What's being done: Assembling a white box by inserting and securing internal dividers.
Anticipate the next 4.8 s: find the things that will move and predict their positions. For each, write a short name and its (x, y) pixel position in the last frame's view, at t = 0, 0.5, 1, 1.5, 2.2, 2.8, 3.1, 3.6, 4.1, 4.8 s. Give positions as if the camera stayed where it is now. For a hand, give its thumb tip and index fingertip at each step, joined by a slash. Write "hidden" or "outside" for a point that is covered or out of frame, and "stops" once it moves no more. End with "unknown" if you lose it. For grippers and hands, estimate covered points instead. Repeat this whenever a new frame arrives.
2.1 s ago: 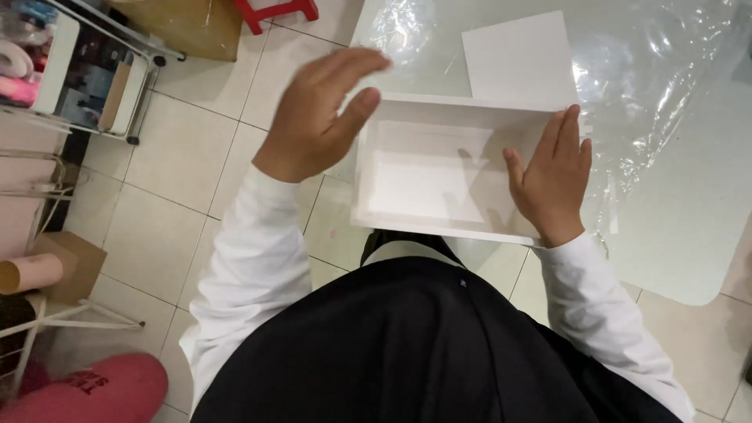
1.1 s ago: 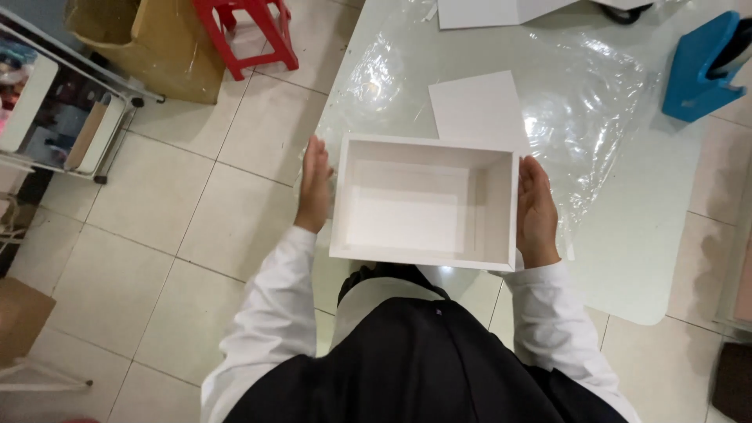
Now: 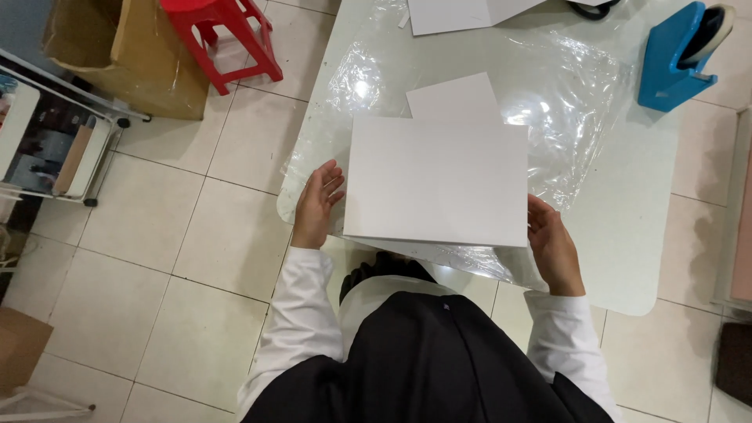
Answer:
white open box: (437, 182) (452, 192) (448, 180) (483, 140) (469, 126) (469, 135) (465, 141) (465, 142) (487, 160) (485, 150)
left hand: (314, 173)/(332, 161) (284, 185)/(324, 152) (301, 185)/(326, 148) (389, 142)/(452, 66) (375, 160)/(386, 150) (411, 178)/(377, 133) (407, 178)/(389, 135) (414, 190)/(392, 142) (411, 213)/(407, 154) (413, 209)/(401, 152)
right hand: (557, 215)/(528, 198) (600, 228)/(564, 192) (583, 226)/(550, 197) (495, 232)/(496, 220) (500, 208)/(510, 189) (503, 214)/(508, 194) (511, 217)/(510, 205) (523, 207)/(519, 185) (558, 159)/(608, 62) (521, 228)/(517, 177)

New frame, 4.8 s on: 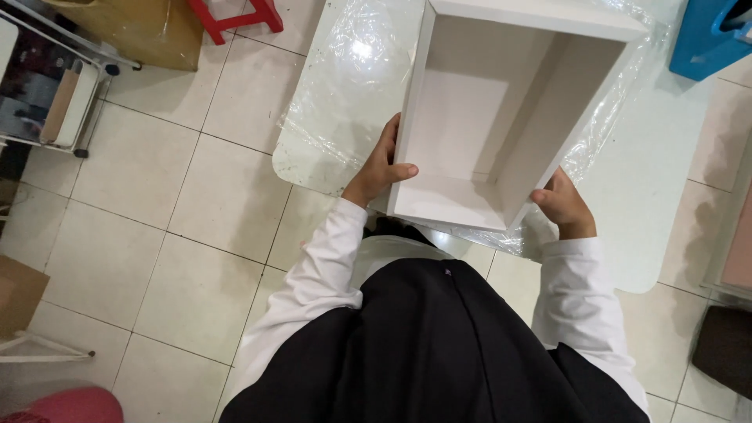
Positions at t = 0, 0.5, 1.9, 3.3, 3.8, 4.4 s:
white open box: (499, 115) (485, 105) (482, 175) (505, 142) (501, 146) (336, 112)
left hand: (419, 175)/(409, 112) (421, 163)/(406, 107) (389, 171)/(381, 125) (394, 168)/(395, 140) (415, 178)/(405, 142) (296, 58)/(316, 38)
right hand: (529, 201)/(529, 148) (596, 188)/(549, 124) (564, 210)/(566, 178) (540, 202)/(556, 157) (542, 199)/(560, 158) (486, 227)/(478, 221)

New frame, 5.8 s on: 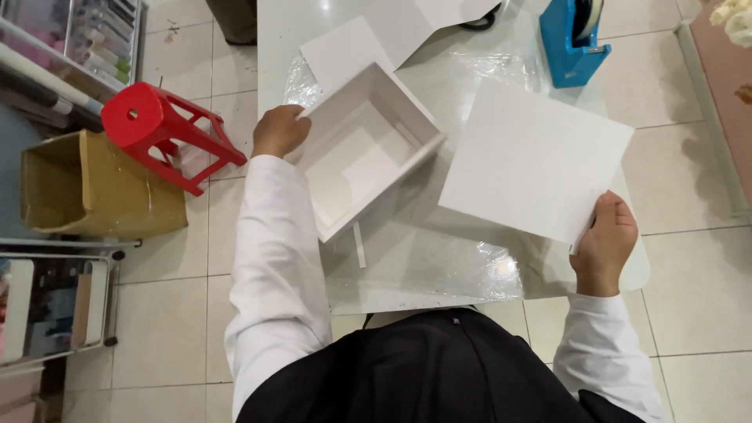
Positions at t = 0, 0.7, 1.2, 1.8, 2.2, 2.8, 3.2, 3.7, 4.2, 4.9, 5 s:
white open box: (358, 150) (334, 147) stops
small white card divider: (535, 162) (477, 235) (415, 241) (427, 288) (452, 269) (441, 279) (448, 290) (465, 305) (474, 287) (440, 290) (438, 284)
thin white paper strip: (582, 235) (514, 245) (504, 221) (498, 198) stops
left hand: (298, 124)/(297, 131) (402, 242)/(405, 229) (373, 258)/(374, 252) (388, 278)/(389, 272) (360, 265)/(359, 257) (405, 278)/(393, 261) (394, 264)/(393, 253) (409, 285)/(404, 286) (419, 300)/(408, 285) (399, 292)/(405, 288) (401, 295)/(405, 295)
right hand: (607, 195)/(591, 200) (525, 220)/(510, 215) (518, 247)/(516, 239) (479, 248)/(476, 232) (507, 249)/(505, 246) (495, 252)/(495, 250) (506, 255)/(502, 248) (521, 255)/(523, 257) (502, 250)/(499, 252) (486, 288)/(477, 282) (488, 288)/(479, 282)

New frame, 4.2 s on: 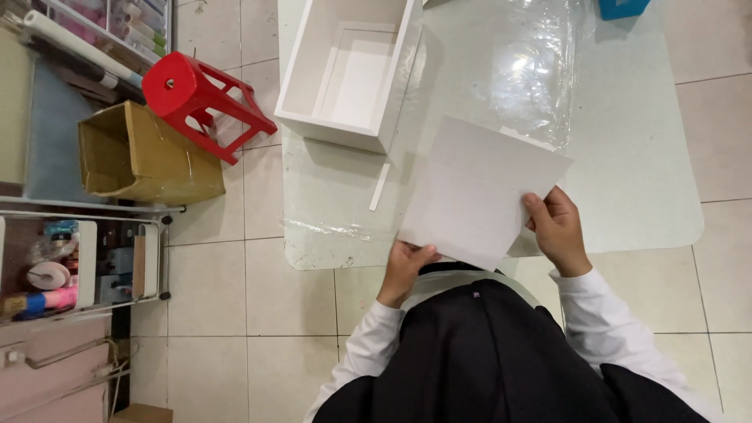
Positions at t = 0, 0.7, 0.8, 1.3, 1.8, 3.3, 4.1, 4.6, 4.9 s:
small white card divider: (482, 193) (457, 212) (457, 211) (454, 195) (454, 187) (464, 236) (461, 206) (447, 190) (452, 185)
left hand: (438, 245)/(428, 232) (419, 240)/(425, 235) (421, 242)/(425, 243) (425, 225)/(408, 204) (426, 225)/(419, 210) (441, 239)/(454, 214) (428, 222)/(429, 221) (392, 192)/(392, 190) (430, 222)/(423, 211)
right hand: (529, 196)/(526, 198) (510, 237)/(501, 231) (512, 237)/(504, 231) (489, 213)/(513, 228) (496, 216)/(507, 215) (462, 216)/(458, 201) (524, 157)/(506, 154) (471, 238)/(493, 174) (440, 231)/(495, 169)

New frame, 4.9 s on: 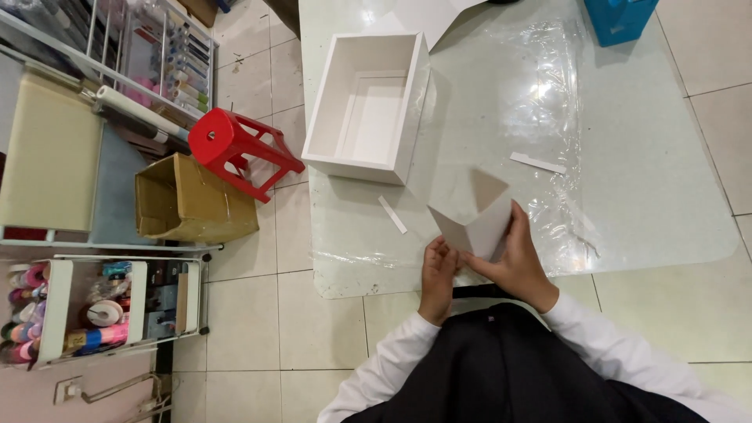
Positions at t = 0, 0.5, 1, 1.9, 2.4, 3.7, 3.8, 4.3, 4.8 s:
white open box: (368, 108) (368, 108) (338, 89) (343, 110) (375, 155) (451, 263) (446, 262) (349, 379) (349, 379)
small white card divider: (472, 214) (605, 127) (579, 127) stops
long folded white card divider: (425, 16) (425, 16) (425, 16) outside outside (548, 183) (553, 181) (446, 227) (418, 233)
left hand: (451, 251)/(444, 240) (387, 196)/(374, 176) (385, 173)/(378, 167) (384, 213)/(387, 209) (402, 241)/(397, 231) (386, 250)/(351, 240) (387, 250)/(364, 233) (458, 257)/(419, 219) (508, 265)/(468, 224)
right hand: (460, 259)/(508, 198) (596, 139)/(656, 76) (532, 92)/(553, 44) outside outside (603, 182)/(685, 141) (612, 172)/(692, 131) (497, 212)/(505, 166) (497, 212)/(500, 157)

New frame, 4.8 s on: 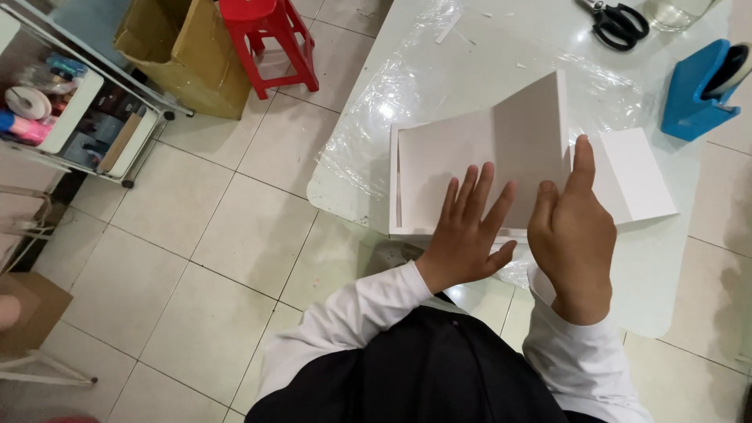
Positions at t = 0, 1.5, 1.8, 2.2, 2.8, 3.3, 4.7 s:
long folded white card divider: (493, 159) (491, 161) (498, 168) (516, 164) (507, 182) (494, 168) (476, 178)
left hand: (520, 240)/(514, 186) (512, 214)/(529, 177) (494, 217)/(513, 181) (521, 220)/(545, 179) (466, 221)/(486, 179) (483, 213)/(502, 173) (476, 235)/(465, 152)
right hand: (552, 186)/(583, 142) (525, 218)/(558, 148) (537, 211)/(553, 166) (572, 214)/(584, 165) (534, 234)/(533, 184) (534, 226)/(542, 169) (472, 244)/(482, 178)

